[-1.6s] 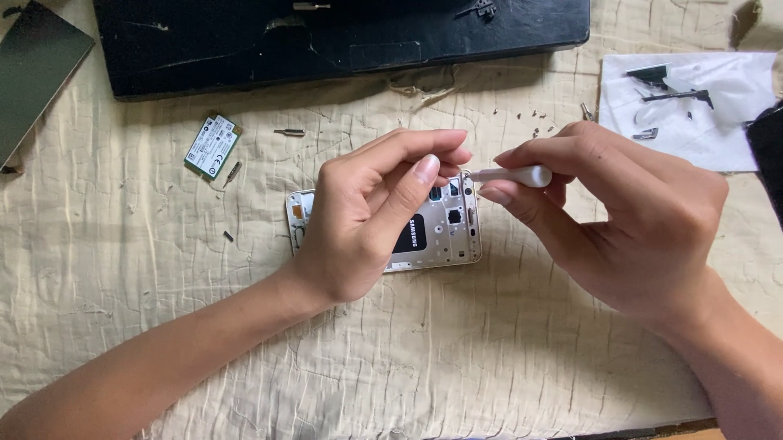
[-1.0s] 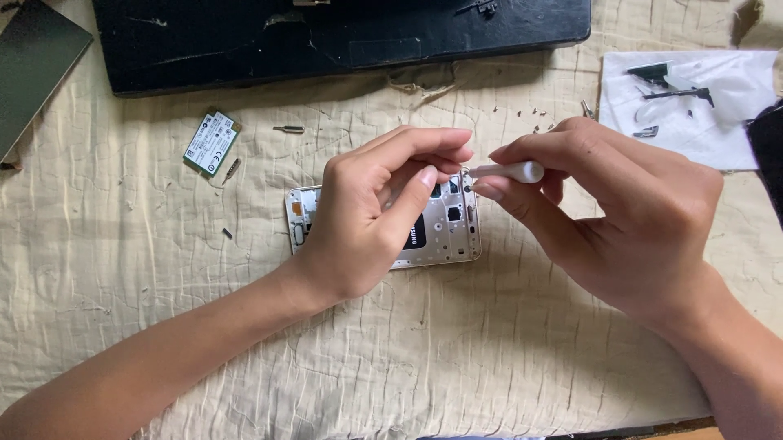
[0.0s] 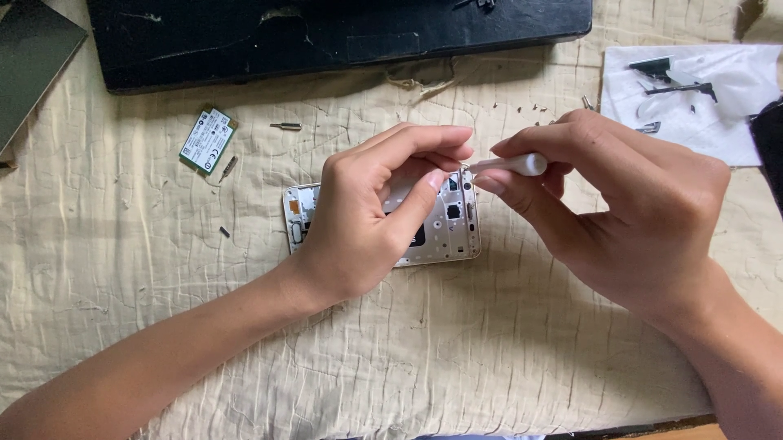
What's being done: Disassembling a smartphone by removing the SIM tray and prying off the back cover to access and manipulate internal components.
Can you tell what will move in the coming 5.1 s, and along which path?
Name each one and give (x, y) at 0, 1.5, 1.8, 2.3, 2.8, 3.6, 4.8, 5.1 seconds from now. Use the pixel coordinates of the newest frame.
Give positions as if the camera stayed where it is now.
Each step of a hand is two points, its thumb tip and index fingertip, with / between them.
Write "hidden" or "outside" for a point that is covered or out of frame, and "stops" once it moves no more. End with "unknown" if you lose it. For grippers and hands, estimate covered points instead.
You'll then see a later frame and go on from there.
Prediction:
white precision screwdriver: (507, 164) hidden hidden hidden (460, 144) hidden hidden hidden
left hand: (444, 173)/(468, 137) (461, 145)/(480, 169) (490, 154)/(468, 168) (466, 153)/(464, 186) (503, 177)/(495, 141) (477, 150)/(495, 133) (500, 162)/(479, 148) (495, 160)/(477, 149)
right hand: (478, 169)/(513, 165) (566, 162)/(528, 181) (535, 145)/(523, 172) (527, 167)/(511, 195) (539, 151)/(539, 185) (543, 152)/(548, 175) (548, 152)/(524, 179) (542, 149)/(526, 180)

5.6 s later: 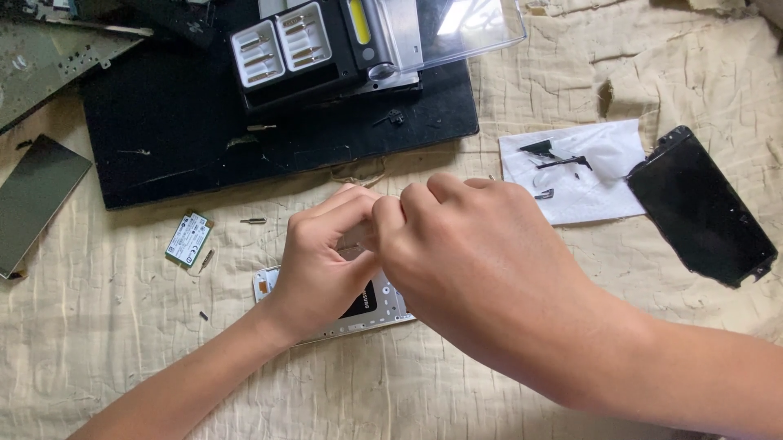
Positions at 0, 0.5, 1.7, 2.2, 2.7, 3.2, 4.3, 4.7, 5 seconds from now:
white precision screwdriver: hidden hidden (437, 222) (464, 246) (459, 243) (475, 251) (516, 212) (448, 263) (417, 281)
left hand: (411, 232)/(396, 235) (407, 244)/(407, 211) (368, 227)/(382, 193) (380, 227)/(396, 206) (383, 228)/(401, 231) (414, 294)/(409, 266) (440, 256)/(435, 253) (369, 272)/(381, 271) (357, 270)/(376, 279)
right hand: (434, 230)/(425, 249) (441, 228)/(427, 247) (444, 238)/(444, 241) (464, 245)/(479, 241) (459, 237)/(470, 245) (485, 237)/(495, 238) (526, 194)/(539, 198) (471, 270)/(475, 250) (434, 304)/(441, 288)

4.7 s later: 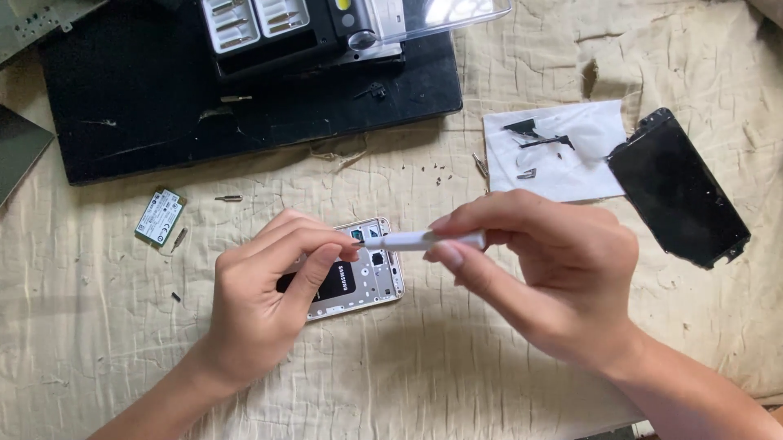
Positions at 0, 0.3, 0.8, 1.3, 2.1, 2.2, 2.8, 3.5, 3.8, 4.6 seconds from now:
white precision screwdriver: (418, 241) (387, 259) (384, 257) (382, 262) (384, 263) (384, 264) (377, 274) (373, 290) (374, 287) (383, 258)
left hand: (341, 252)/(354, 252) (329, 251)/(349, 260) (310, 250)/(339, 258) (315, 255)/(341, 269) (314, 260)/(331, 276) (315, 264)/(330, 274) (309, 284)/(325, 270) (309, 305)/(324, 286) (298, 307)/(325, 282) (303, 261)/(331, 248)
right hand: (441, 248)/(446, 228) (405, 283)/(412, 266) (403, 277)/(415, 269) (399, 277)/(418, 276) (404, 274)/(417, 272) (405, 275)/(418, 272) (404, 285)/(408, 274) (401, 285)/(397, 292) (406, 279)/(400, 289) (412, 268)/(411, 262)

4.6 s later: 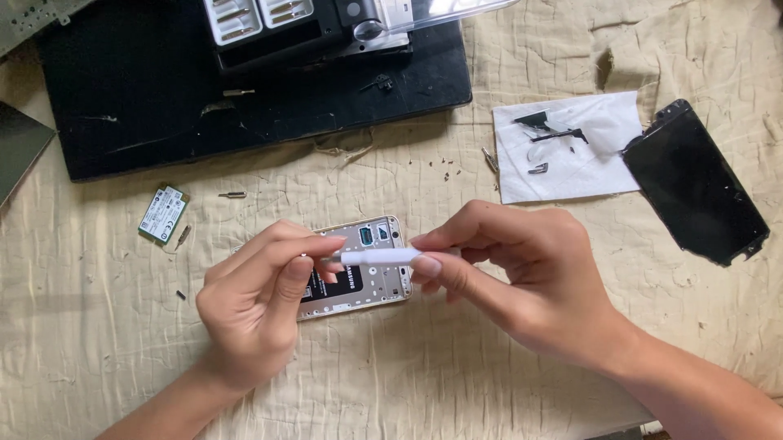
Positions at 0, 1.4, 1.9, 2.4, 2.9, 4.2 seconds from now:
white precision screwdriver: (391, 255) (391, 269) (396, 269) (397, 267) (394, 272) (405, 283)
left hand: (309, 259)/(338, 245) (323, 280)/(343, 303) (331, 285)/(348, 302) (338, 285)/(356, 296) (354, 301)/(367, 291) (335, 294)/(369, 266)
right hand: (422, 266)/(420, 260) (417, 272)/(412, 262) (418, 273)/(417, 265) (416, 273)/(416, 263) (413, 277)/(412, 266) (405, 295)/(410, 282)

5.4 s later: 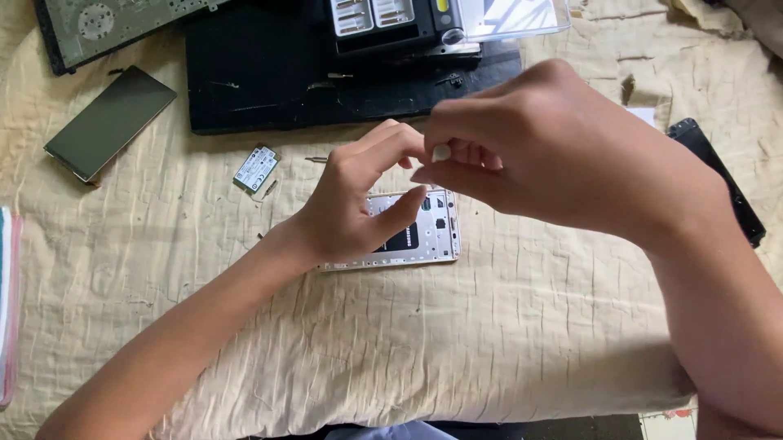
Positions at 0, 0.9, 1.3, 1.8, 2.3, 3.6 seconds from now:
right hand: (426, 182)/(463, 174) (420, 188)/(445, 172) (420, 187)/(454, 175) (421, 182)/(463, 176) (421, 191)/(460, 175) (478, 186)/(448, 190)

